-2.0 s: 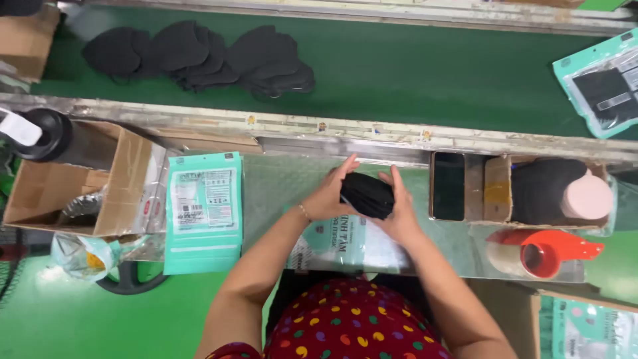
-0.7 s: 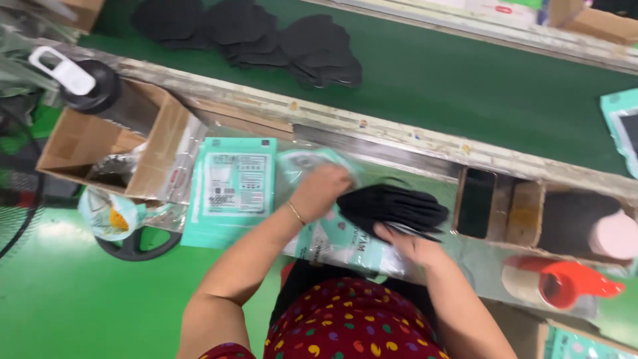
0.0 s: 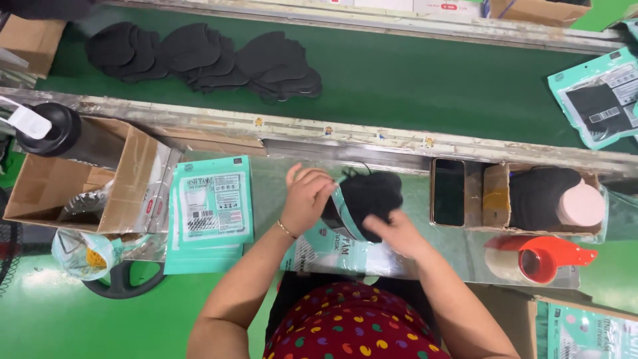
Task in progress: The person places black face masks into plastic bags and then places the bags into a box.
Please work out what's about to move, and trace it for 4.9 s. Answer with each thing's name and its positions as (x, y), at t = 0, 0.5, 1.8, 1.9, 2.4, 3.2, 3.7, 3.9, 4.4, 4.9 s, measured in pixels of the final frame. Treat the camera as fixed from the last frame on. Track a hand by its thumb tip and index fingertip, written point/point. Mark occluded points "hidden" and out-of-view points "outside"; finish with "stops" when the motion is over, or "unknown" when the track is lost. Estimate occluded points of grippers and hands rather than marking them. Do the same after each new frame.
stack of black face masks: (365, 202) (334, 231) hidden hidden hidden hidden hidden hidden hidden hidden
stack of black face masks: (277, 66) (277, 66) (304, 65) (338, 96) (371, 200) (363, 206) (371, 214) (388, 193) (372, 194) (357, 218)
teal plastic mask bag: (212, 202) (212, 202) (212, 202) (212, 202) (212, 202) (219, 199) (264, 189) (320, 195) (337, 223) (358, 214)
left hand: (334, 186)/(331, 188) (339, 185)/(337, 187) (306, 92)/(303, 79) (330, 114)/(332, 105) (359, 225)/(356, 166) (226, 170)/(218, 171) (291, 194)/(298, 192) (326, 218)/(338, 216) (336, 180)/(332, 181) (364, 198)/(358, 195)
right hand: (368, 221)/(367, 215) (362, 232)/(357, 221) (441, 182)/(452, 165) (413, 189)/(440, 160) (361, 215)/(372, 180) (368, 218)/(364, 199) (369, 229)/(368, 208) (375, 207)/(382, 196) (375, 209)/(371, 198) (375, 219)/(377, 211)

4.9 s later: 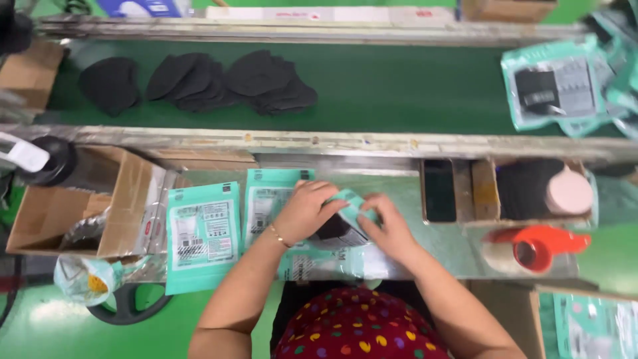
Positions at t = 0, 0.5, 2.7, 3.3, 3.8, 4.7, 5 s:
stack of black face masks: (337, 225) (345, 238) hidden hidden hidden hidden hidden
stack of black face masks: (269, 83) (269, 83) (269, 83) (253, 85) (336, 206) (352, 213) (365, 189)
teal plastic mask bag: (337, 221) (371, 237) hidden hidden hidden hidden hidden
teal plastic mask bag: (273, 204) (273, 204) (273, 204) (273, 204) (273, 204) (268, 205) (294, 192)
left hand: (342, 205)/(337, 202) (345, 219)/(341, 209) (214, 324)/(220, 297) (269, 110)/(267, 97) (328, 245)/(313, 190) (276, 187)/(272, 185) (306, 219)/(311, 214)
right hand: (358, 226)/(359, 217) (355, 222)/(361, 220) (536, 281)/(527, 255) (353, 237)/(350, 218) (334, 230)/(355, 184) (350, 231)/(350, 211) (348, 209)/(351, 201)

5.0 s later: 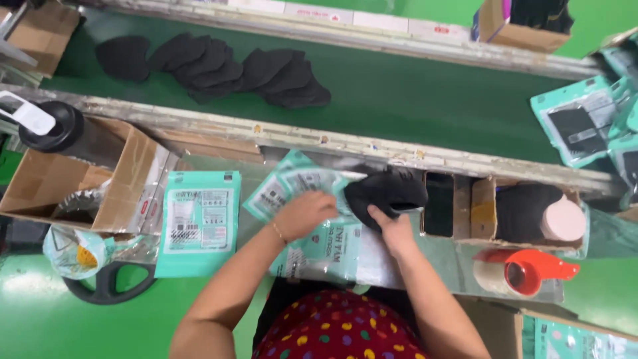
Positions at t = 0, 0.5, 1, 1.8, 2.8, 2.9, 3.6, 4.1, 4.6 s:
stack of black face masks: (386, 195) (364, 206) (336, 231) (345, 240) hidden hidden hidden hidden hidden
stack of black face masks: (284, 78) (284, 78) (284, 78) (284, 78) (384, 214) (365, 206) (376, 219) (383, 218) (372, 220)
teal plastic mask bag: (317, 191) (329, 236) (339, 230) (345, 240) hidden hidden hidden hidden hidden
teal plastic mask bag: (279, 189) (279, 189) (279, 189) (279, 189) (279, 189) (279, 189) (286, 189) (294, 194) (333, 241)
left hand: (327, 220)/(332, 215) (329, 189)/(327, 190) (345, 198)/(339, 196) (352, 215)/(343, 210) (350, 215)/(370, 191) (345, 221)/(350, 183) (323, 188)/(330, 176) (325, 203)/(328, 196) (345, 214)/(346, 200)
right hand: (367, 214)/(370, 206) (366, 218)/(360, 212) (363, 225)/(366, 215) (365, 224)/(373, 223) (383, 212)/(388, 182) (370, 226)/(388, 183) (369, 232)/(373, 208) (369, 236)/(371, 223) (365, 230)/(364, 220)

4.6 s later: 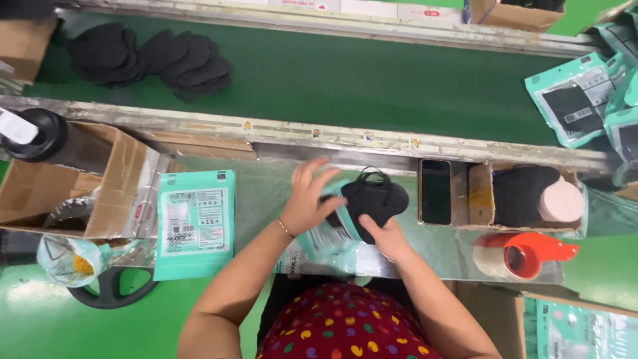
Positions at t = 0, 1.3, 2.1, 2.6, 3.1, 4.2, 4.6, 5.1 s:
stack of black face masks: (369, 206) (345, 226) hidden hidden hidden hidden hidden hidden
stack of black face masks: (187, 63) (187, 63) (291, 62) (352, 196) (361, 198) (352, 189) (354, 196) (326, 226)
teal plastic mask bag: (196, 216) (196, 216) (196, 216) (196, 216) (196, 216) (286, 176) (311, 217) (317, 219)
left hand: (340, 202)/(340, 188) (345, 193)/(338, 195) (294, 95)/(294, 77) (346, 220)/(337, 166) (261, 192)/(263, 183) (299, 212)/(307, 206) (317, 201)/(315, 181) (329, 197)/(328, 195)
right hand: (363, 217)/(361, 207) (368, 210)/(378, 211) (430, 189)/(438, 171) (352, 219)/(376, 172) (356, 214)/(356, 198) (343, 212)/(341, 204) (346, 215)/(345, 206) (341, 234)/(338, 227)

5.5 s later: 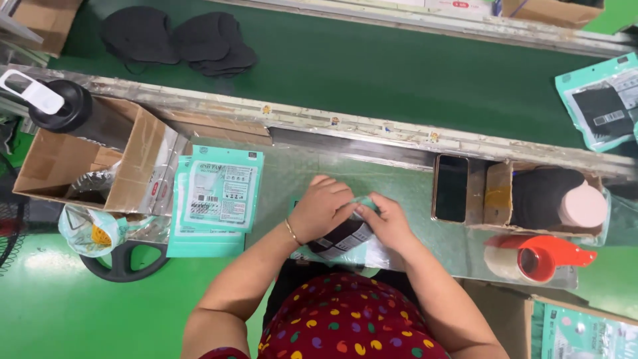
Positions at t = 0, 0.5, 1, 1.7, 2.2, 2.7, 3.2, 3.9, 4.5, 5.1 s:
stack of black face masks: (339, 234) (355, 216) hidden hidden hidden hidden hidden hidden hidden hidden
stack of black face masks: (214, 44) (214, 44) (214, 44) (227, 36) (359, 185) (359, 198) (378, 191) (381, 185) (336, 222) (344, 223)
teal plastic mask bag: (341, 231) (353, 218) hidden hidden hidden hidden hidden hidden hidden hidden
teal plastic mask bag: (221, 189) (221, 189) (221, 189) (221, 189) (221, 189) (221, 189) (225, 189) (313, 178) (328, 212) (345, 222)
left hand: (352, 210)/(348, 205) (341, 188)/(339, 185) (299, 139)/(294, 124) (246, 68)/(239, 59) (349, 208)/(344, 155) (328, 202)/(334, 177) (237, 158)/(228, 158) (343, 198)/(341, 179) (355, 186)/(352, 184) (362, 202)/(356, 198)
right hand: (358, 212)/(363, 206) (396, 205)/(396, 202) (424, 195)/(424, 191) (384, 206)/(384, 196) (359, 201)/(380, 167) (359, 208)/(359, 182) (363, 203)/(370, 190) (359, 203)/(359, 189) (352, 222)/(348, 217) (363, 207)/(365, 196)

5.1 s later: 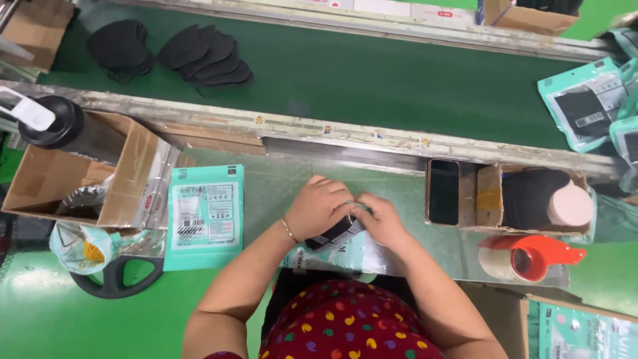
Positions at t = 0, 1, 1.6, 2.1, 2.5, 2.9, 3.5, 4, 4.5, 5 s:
stack of black face masks: (334, 230) outside hidden hidden hidden hidden hidden hidden hidden hidden
stack of black face masks: (204, 55) (204, 55) (204, 55) (277, 106) (335, 195) (338, 227) (344, 204) (365, 195) (337, 210) (314, 221)
teal plastic mask bag: (335, 229) outside hidden hidden hidden hidden hidden hidden hidden hidden
teal plastic mask bag: (205, 210) (205, 210) (205, 210) (205, 210) (205, 210) (205, 210) (203, 202) (293, 191) (307, 224) (314, 217)
left hand: (351, 209)/(345, 205) (321, 206)/(324, 195) (242, 102)/(204, 54) (280, 137)/(283, 124) (330, 231)/(319, 173) (315, 226)/(324, 202) (222, 175)/(212, 174) (310, 225)/(319, 220) (313, 198)/(313, 196) (317, 187)/(313, 189)
right hand: (353, 215)/(355, 203) (552, 158)/(537, 154) (343, 221)/(342, 212) (342, 196)/(356, 166) (337, 216)/(357, 173) (341, 223)/(338, 199) (351, 220)/(345, 203) (352, 210)/(351, 206) (335, 235)/(335, 222) (336, 236)/(332, 231)

